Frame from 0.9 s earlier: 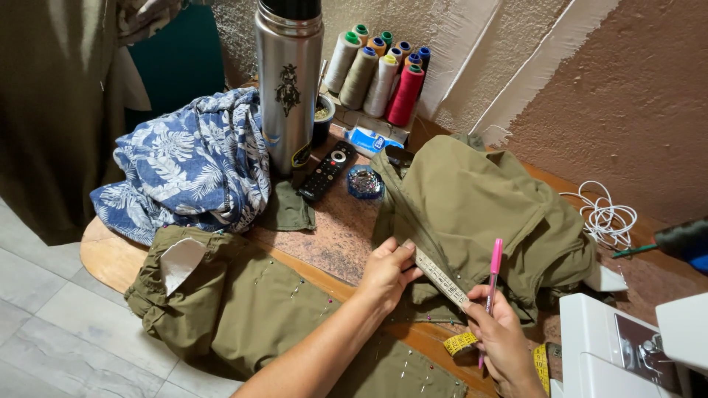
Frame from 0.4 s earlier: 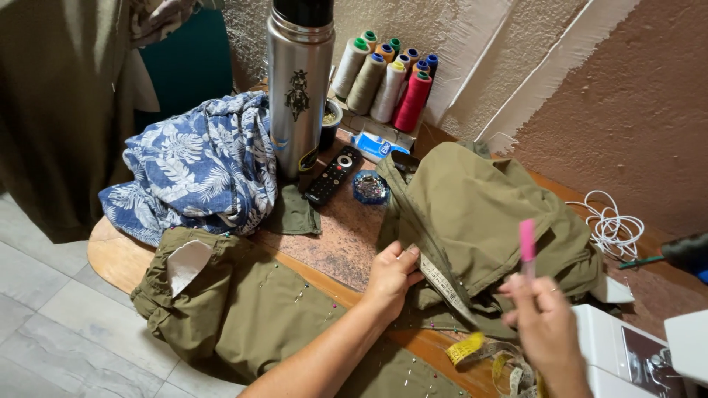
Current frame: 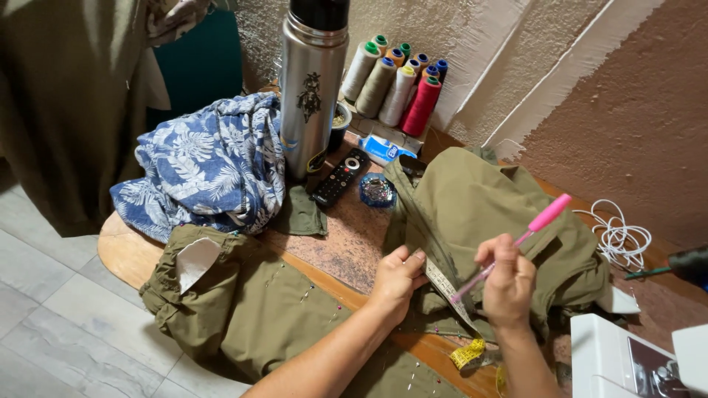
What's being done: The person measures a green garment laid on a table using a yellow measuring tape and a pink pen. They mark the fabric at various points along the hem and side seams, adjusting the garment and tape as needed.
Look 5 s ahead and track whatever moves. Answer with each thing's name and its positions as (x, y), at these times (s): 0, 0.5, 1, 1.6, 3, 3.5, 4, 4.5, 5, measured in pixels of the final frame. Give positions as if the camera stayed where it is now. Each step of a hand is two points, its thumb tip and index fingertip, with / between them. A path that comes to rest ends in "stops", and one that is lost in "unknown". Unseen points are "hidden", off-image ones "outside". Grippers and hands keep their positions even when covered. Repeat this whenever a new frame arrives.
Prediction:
pink pen: (512, 247) (480, 258) (477, 261) (508, 232) (457, 236) (447, 219) (444, 216) stops
yellow measuring tape: (470, 343) (466, 355) (465, 357) (470, 347) (464, 332) (459, 313) stops
left hand: (424, 253)/(417, 260) (426, 254)/(419, 259) (424, 256)/(427, 248) (425, 255)/(429, 246) (426, 256)/(427, 246) (431, 257)/(430, 242) stops
right hand: (507, 240)/(476, 261) (443, 250)/(446, 252) (440, 249)/(442, 251) (473, 231)/(467, 241) (439, 260)/(440, 259) (434, 249)/(439, 244) stops

